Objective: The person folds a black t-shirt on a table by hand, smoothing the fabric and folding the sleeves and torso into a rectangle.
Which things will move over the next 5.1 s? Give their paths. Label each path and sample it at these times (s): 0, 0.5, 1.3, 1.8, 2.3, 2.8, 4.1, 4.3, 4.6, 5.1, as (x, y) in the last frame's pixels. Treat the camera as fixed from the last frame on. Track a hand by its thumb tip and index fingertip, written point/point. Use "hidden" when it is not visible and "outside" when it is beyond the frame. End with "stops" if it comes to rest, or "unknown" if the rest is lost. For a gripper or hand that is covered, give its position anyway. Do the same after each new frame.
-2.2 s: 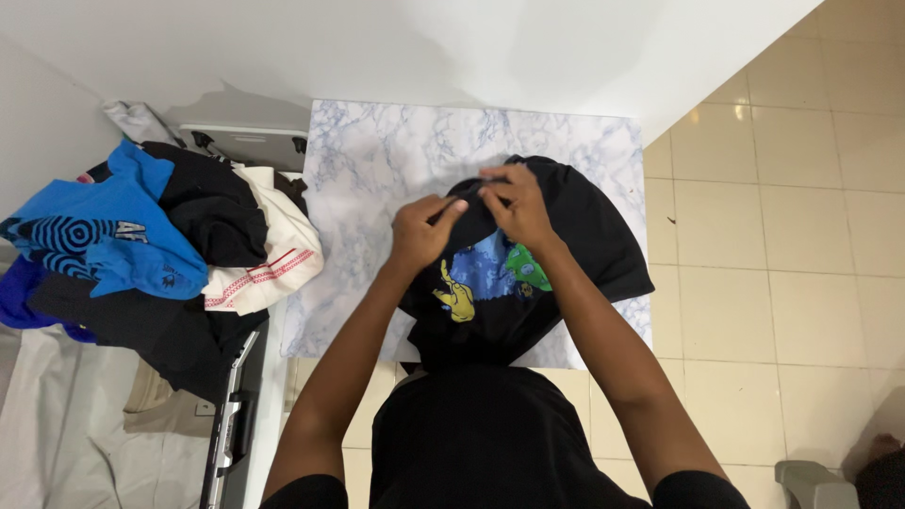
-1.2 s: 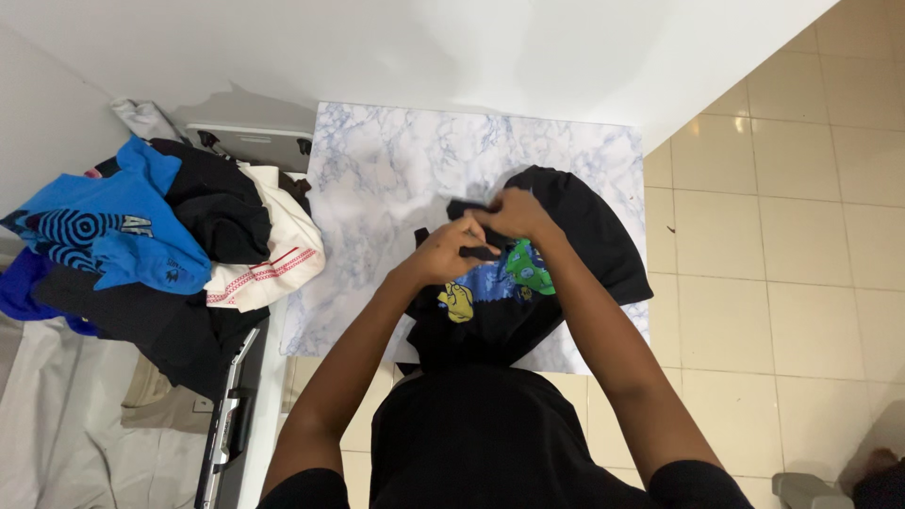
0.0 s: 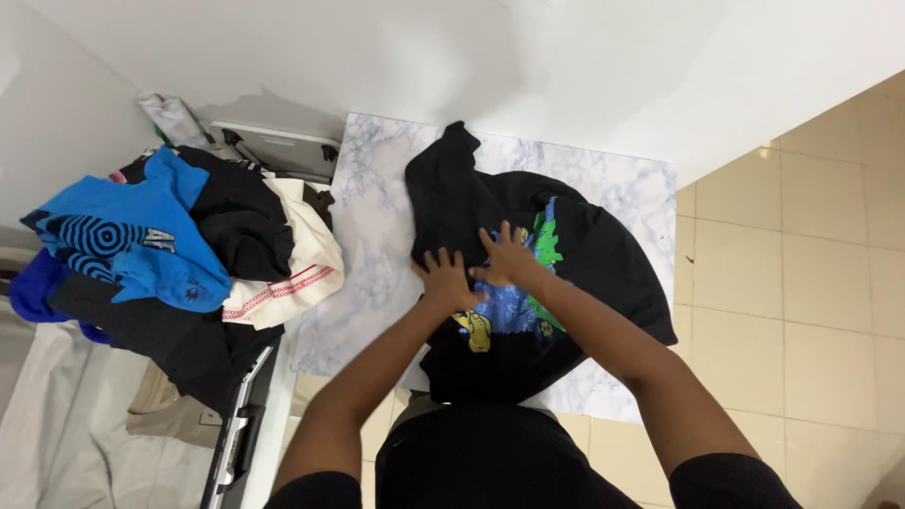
black t-shirt with blue, green and yellow print: (518, 290) (513, 271) (501, 246) (510, 246) (518, 235) (512, 240) (514, 230) stops
left hand: (484, 290)/(460, 247) (427, 251)/(415, 208) (436, 290)/(417, 246) (449, 342)/(439, 306) (461, 330)/(447, 300) (461, 328)/(444, 306) (465, 352)/(458, 328) (456, 310)/(447, 296) (460, 319)/(439, 279) (476, 320)/(455, 309)
right hand: (471, 272)/(480, 222) (468, 261)/(495, 220) (477, 282)/(496, 242) (478, 326)/(503, 276) (498, 296)/(519, 251) (501, 331)/(517, 277) (472, 305)/(480, 259) (479, 327)/(482, 261) (489, 342)/(494, 268) (510, 295)/(506, 269)

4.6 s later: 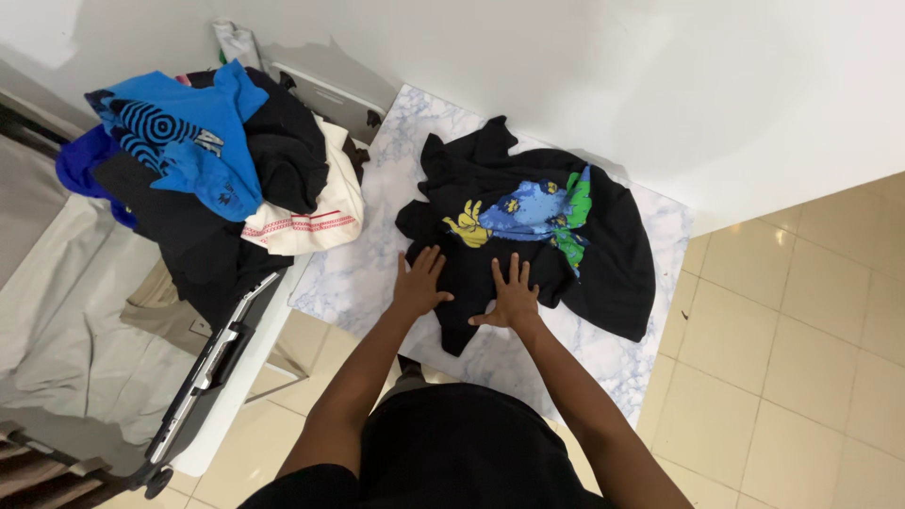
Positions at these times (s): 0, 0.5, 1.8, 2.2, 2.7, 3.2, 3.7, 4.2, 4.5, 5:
black t-shirt with blue, green and yellow print: (526, 229) (522, 229) (519, 229) (519, 229) (519, 228) (520, 229) (520, 231) (513, 242) (515, 246) (498, 265)
left hand: (452, 298)/(442, 256) (466, 302)/(449, 287) (437, 267)/(430, 279) (450, 278)/(445, 287) (439, 285)/(428, 285) (424, 303)/(407, 294) (433, 327)/(413, 314) (440, 286)/(432, 253) (439, 315)/(430, 256) (445, 293)/(431, 238)
right hand: (472, 325)/(496, 257) (505, 289)/(507, 264) (485, 289)/(502, 293) (485, 288)/(482, 288) (494, 273)/(507, 269) (491, 285)/(497, 270) (473, 315)/(484, 286) (485, 297)/(503, 254) (479, 329)/(513, 267) (482, 290)/(501, 240)

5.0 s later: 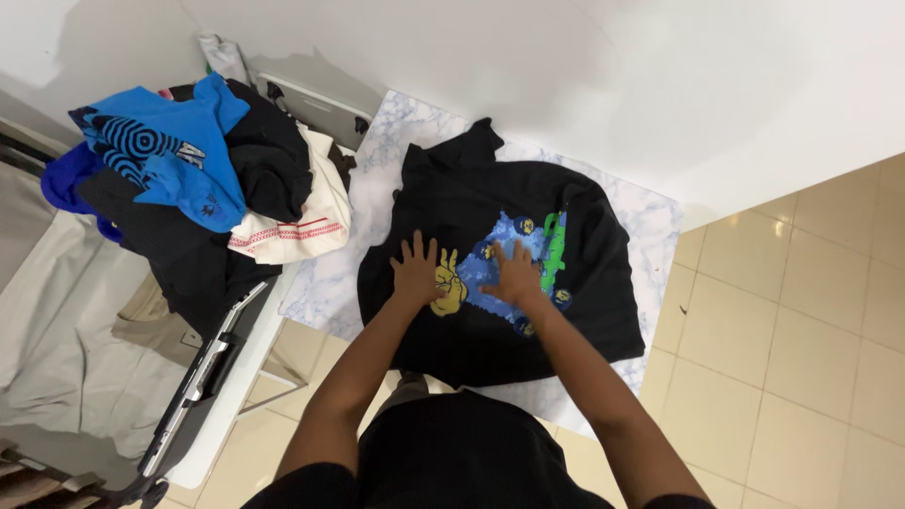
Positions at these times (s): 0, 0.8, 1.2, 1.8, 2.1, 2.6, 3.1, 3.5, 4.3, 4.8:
black t-shirt with blue, green and yellow print: (495, 266) (465, 277) (467, 279) (462, 284) (463, 286) (473, 291) (488, 299) (489, 301) (494, 319) (494, 337)
left hand: (443, 295)/(428, 240) (432, 281)/(404, 245) (473, 317)/(456, 258) (514, 300)/(495, 268) (527, 289)/(521, 255) (520, 310)/(482, 258) (508, 290)/(482, 252) (494, 319)/(455, 269) (451, 302)/(450, 249) (454, 323)/(437, 290)
right hand: (480, 291)/(497, 241) (492, 291)/(513, 270) (537, 279)/(578, 266) (598, 291)/(609, 291) (627, 245)/(633, 234) (549, 308)/(604, 270) (540, 308)/(582, 270) (533, 338)/(597, 306) (493, 302)/(508, 265) (490, 321)/(510, 298)

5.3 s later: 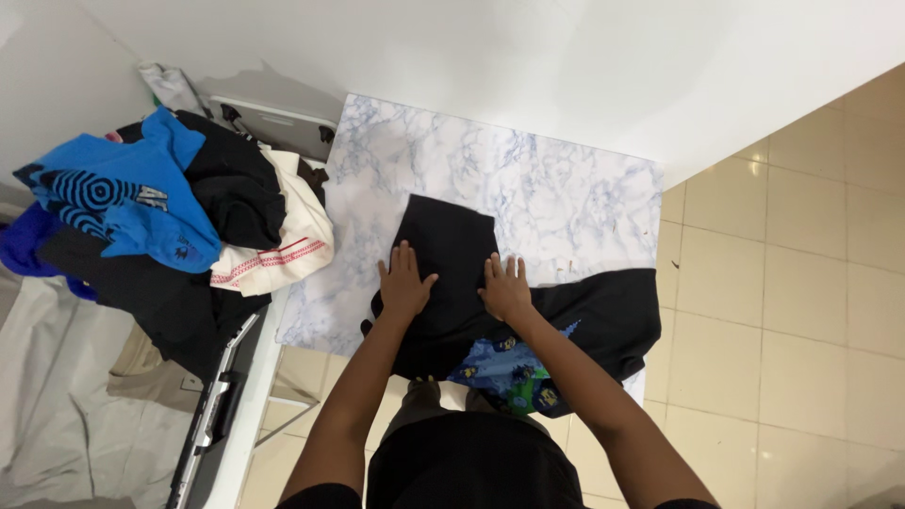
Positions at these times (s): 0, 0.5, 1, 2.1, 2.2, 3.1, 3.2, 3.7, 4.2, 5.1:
black t-shirt with blue, green and yellow print: (492, 328) (490, 324) (485, 300) (474, 263) (474, 262) (480, 257) (481, 261) (476, 251) (477, 265) (475, 283)
left hand: (437, 276)/(415, 247) (448, 307)/(431, 261) (440, 271)/(422, 216) (433, 197)/(415, 145) (432, 196)/(414, 144) (422, 126)/(395, 112) (423, 129)/(394, 123) (413, 115)/(406, 110) (382, 198)/(384, 185) (395, 222)/(384, 194)
right hand: (479, 291)/(487, 258) (466, 303)/(468, 266) (461, 273)/(460, 223) (454, 204)/(455, 153) (454, 202)/(455, 152) (468, 124)/(477, 135) (463, 127)/(469, 139) (461, 119)/(464, 114) (454, 198)/(451, 189) (445, 234)/(469, 200)

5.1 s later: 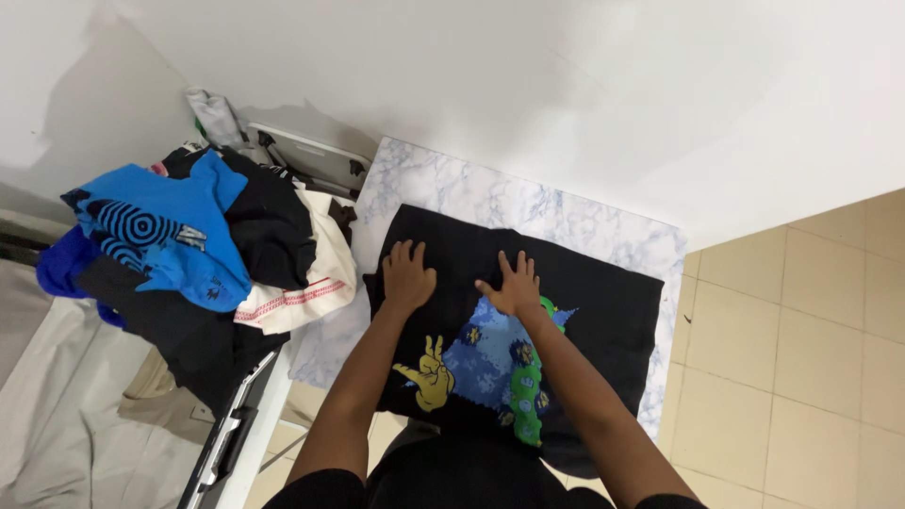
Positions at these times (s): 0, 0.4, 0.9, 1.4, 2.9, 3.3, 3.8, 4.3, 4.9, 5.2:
black t-shirt with blue, green and yellow print: (503, 336) (504, 314) (503, 320) (501, 317) (501, 300) (501, 302) (500, 303) (507, 294) stops
left hand: (428, 268)/(420, 240) (452, 255)/(418, 211) (399, 264)/(377, 236) (379, 252)/(373, 251) (382, 210)/(376, 208) (455, 236)/(444, 209) (467, 238)/(450, 204) (477, 226)/(461, 192) (436, 187)/(440, 166) (437, 181)/(442, 165)
right hand: (477, 285)/(502, 251) (478, 284)/(504, 230) (484, 270)/(512, 230) (469, 303)/(481, 261) (454, 257)/(449, 243) (462, 245)/(475, 217) (483, 239)/(521, 210) (499, 232)/(534, 196) (510, 199)/(517, 184) (502, 203)/(509, 185)

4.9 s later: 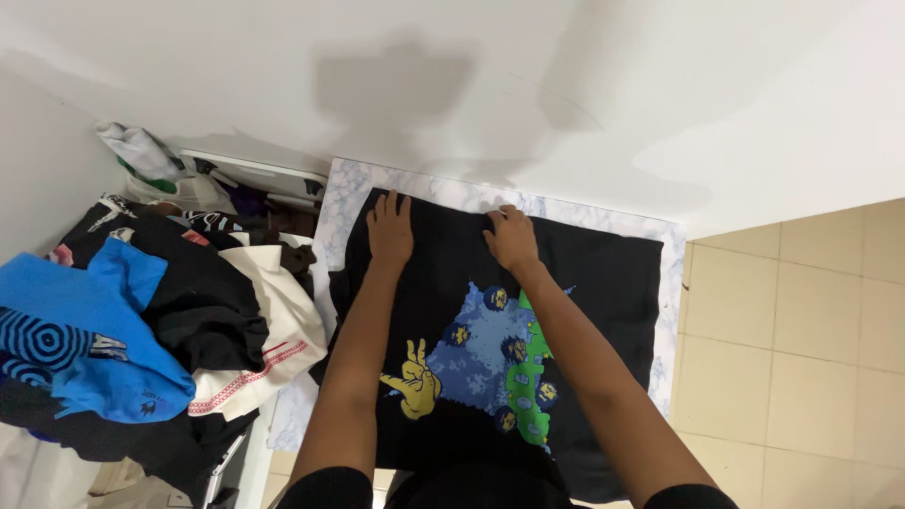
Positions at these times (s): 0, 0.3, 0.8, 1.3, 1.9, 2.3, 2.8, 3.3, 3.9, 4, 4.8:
black t-shirt with blue, green and yellow print: (488, 336) (491, 341) (489, 357) (482, 373) (483, 381) (482, 374) (479, 374) (480, 384) (483, 383) (486, 383) (489, 390)
left hand: (402, 221)/(404, 196) (403, 214)/(406, 194) (395, 227)/(391, 218) (372, 288)/(378, 284) (367, 317)/(370, 306) (400, 322)/(392, 291) (414, 304)/(387, 273) (510, 330)/(514, 313) (549, 326)/(557, 302) (552, 326)/(562, 301) (563, 349)/(564, 334)
right hand: (486, 232)/(492, 214) (477, 237)/(483, 215) (479, 255)/(484, 242) (470, 306)/(465, 290) (470, 326)/(462, 315) (490, 317)/(483, 299) (522, 315)/(519, 303) (538, 324)/(537, 302) (581, 315)/(581, 304) (583, 312)/(582, 303) (611, 349)/(619, 338)

